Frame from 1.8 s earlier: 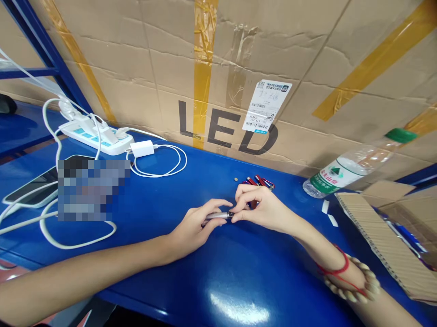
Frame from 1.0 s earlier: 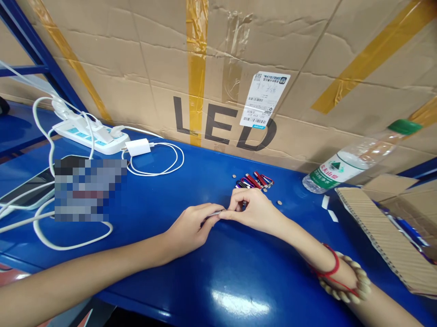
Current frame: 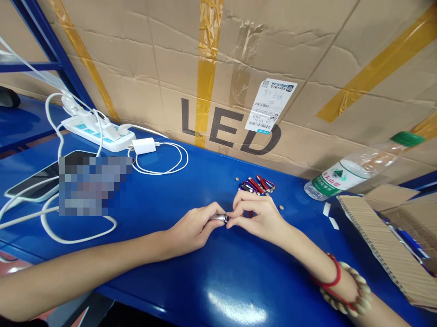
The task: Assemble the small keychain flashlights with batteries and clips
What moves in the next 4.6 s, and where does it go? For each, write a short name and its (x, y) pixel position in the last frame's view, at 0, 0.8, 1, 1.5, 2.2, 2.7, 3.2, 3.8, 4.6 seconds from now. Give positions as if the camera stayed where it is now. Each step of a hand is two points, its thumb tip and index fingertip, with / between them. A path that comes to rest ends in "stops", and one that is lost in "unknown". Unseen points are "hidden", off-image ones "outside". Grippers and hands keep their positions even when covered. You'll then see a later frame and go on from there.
silver flashlight body: (218, 218) (215, 211) (215, 208) (222, 212) (221, 218) (219, 212) (218, 209) (221, 215) (216, 213)
flashlight end cap: (227, 218) (225, 211) (225, 207) (227, 213) (228, 218) (226, 212) (227, 208) (228, 214) (224, 213)
left hand: (220, 219)/(222, 224) (221, 212)/(229, 210) (220, 208)/(227, 209) (224, 213)/(233, 216) (222, 218)/(231, 222) (222, 212)/(232, 214) (222, 210)/(230, 209) (222, 214)/(230, 219) (224, 212)/(228, 211)
right hand: (225, 222)/(231, 225) (222, 212)/(233, 210) (226, 208)/(226, 205) (232, 212)/(230, 219) (227, 219)/(231, 226) (224, 217)/(233, 219) (228, 213)/(232, 215) (225, 217)/(229, 220) (220, 216)/(233, 221)

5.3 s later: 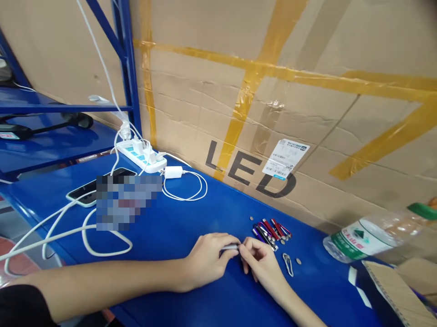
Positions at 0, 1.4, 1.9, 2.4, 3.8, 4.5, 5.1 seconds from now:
silver flashlight body: (230, 247) (238, 255) (237, 255) (237, 268) (236, 254) (241, 266) (240, 271)
flashlight end cap: hidden (245, 256) (247, 258) (247, 270) (247, 257) (250, 268) (247, 273)
left hand: (234, 248)/(243, 250) (238, 254)/(248, 260) (238, 258)/(239, 261) (238, 266)/(236, 275) (239, 259)/(249, 258) (240, 264)/(242, 277) (242, 270)/(247, 275)
right hand: (236, 248)/(246, 260) (245, 261)/(245, 263) (248, 259)/(246, 265) (243, 268)/(249, 281) (248, 264)/(246, 262) (254, 269)/(249, 274) (244, 276)/(253, 288)

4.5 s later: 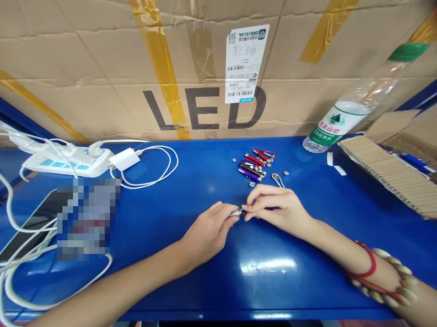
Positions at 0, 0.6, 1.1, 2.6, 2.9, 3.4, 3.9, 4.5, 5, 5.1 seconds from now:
silver flashlight body: (235, 213) (236, 219) (234, 214) (224, 205) (214, 203) (217, 204) (217, 204) (219, 208) (213, 206) (212, 204)
flashlight end cap: (243, 213) (242, 218) (241, 212) hidden hidden (232, 219) (232, 219) (237, 216) (240, 213) (243, 199)
silver carabiner clip: (278, 181) (278, 181) (278, 181) (265, 186) (258, 186) (234, 212) (233, 206) (237, 216) (233, 209) (233, 210)
left hand: (233, 214)/(240, 221) (236, 218)/(243, 218) (236, 214)/(243, 213) (228, 207)/(230, 210) (223, 204)/(221, 208) (226, 206)/(222, 205) (229, 205)/(224, 204) (229, 206)/(224, 207) (224, 201)/(217, 200) (226, 202)/(217, 200)
right hand: (246, 212)/(244, 219) (240, 222)/(251, 227) (238, 218)/(250, 221) (266, 185)/(268, 192) (257, 192)/(259, 191) (241, 218)/(229, 209) (243, 213)/(229, 199) (236, 217)/(227, 206) (238, 215)/(230, 198) (244, 203)/(235, 191)

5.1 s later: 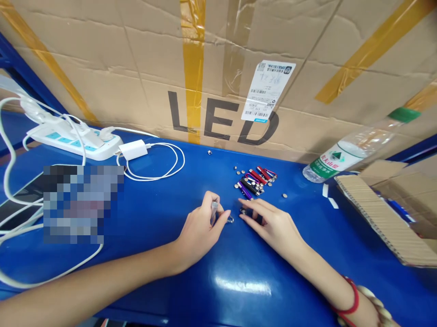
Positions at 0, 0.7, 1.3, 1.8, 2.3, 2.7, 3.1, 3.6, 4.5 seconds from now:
silver flashlight body: (214, 211) (215, 207) (219, 206) (218, 206) (218, 206) (219, 206) (221, 206) (222, 208) (213, 193)
flashlight end cap: (243, 212) (247, 203) stops
button battery: (238, 173) (231, 167) (229, 178) (219, 199) hidden hidden hidden hidden hidden
button battery: hidden hidden hidden hidden (233, 187) (232, 186) (222, 198) (223, 203) (229, 203)
left hand: (227, 211)/(220, 208) (220, 205)/(221, 211) (225, 206)/(225, 217) (225, 206)/(225, 215) (226, 204)/(226, 217) (227, 204)/(227, 216) (228, 206)/(226, 218) (228, 208)/(227, 220) (213, 194)/(217, 193)
right hand: (244, 216)/(237, 202) (234, 168)/(229, 167) (229, 180)/(229, 179) (221, 202)/(218, 202) (238, 179)/(237, 176) (234, 188)/(232, 188) (224, 196)/(223, 199) (225, 203)/(223, 198) (231, 206)/(225, 198)

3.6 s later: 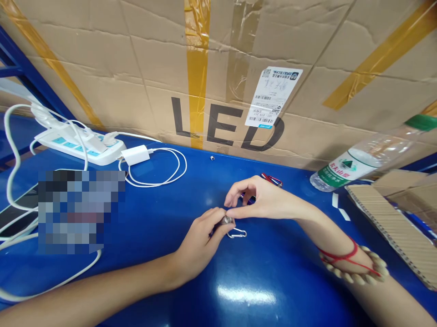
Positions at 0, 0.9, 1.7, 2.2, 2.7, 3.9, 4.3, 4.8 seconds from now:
silver flashlight body: (225, 220) (215, 202) (212, 199) (211, 200) (215, 205) (213, 199) stops
button battery: (226, 215) (232, 215) (232, 215) (232, 215) (232, 215) (220, 205) (219, 197) hidden
button battery: hidden (228, 203) (218, 196) (215, 197) hidden hidden hidden hidden
left hand: (231, 220)/(230, 233) (215, 203)/(220, 203) (217, 202)/(221, 197) (217, 203)/(221, 196) (220, 207)/(223, 205) (215, 200)/(221, 199) (218, 201)/(223, 195) (219, 202)/(223, 197)
right hand: (228, 216)/(226, 210) (234, 217)/(228, 208) (218, 196)/(220, 196) (217, 199)/(219, 199) (235, 210)/(233, 205) (222, 207)/(222, 204) (224, 196)/(222, 196) (246, 176)/(243, 175)

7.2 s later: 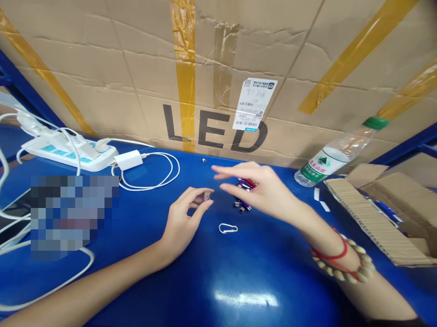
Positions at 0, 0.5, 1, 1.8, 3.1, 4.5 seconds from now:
silver flashlight body: (204, 196) (215, 211) (217, 216) stops
flashlight end cap: (241, 210) (241, 210) (241, 210) (241, 210) (226, 214) (225, 215)
left hand: (210, 199)/(214, 194) (217, 214)/(226, 211) (219, 217)/(228, 216) (221, 217)/(229, 215) (217, 216)/(226, 217) (220, 218)/(228, 211)
right hand: (225, 187)/(212, 174) (243, 214)/(233, 207) (235, 201)/(230, 201) (234, 202)/(229, 201) (228, 214)/(227, 222) (222, 216)/(235, 222)

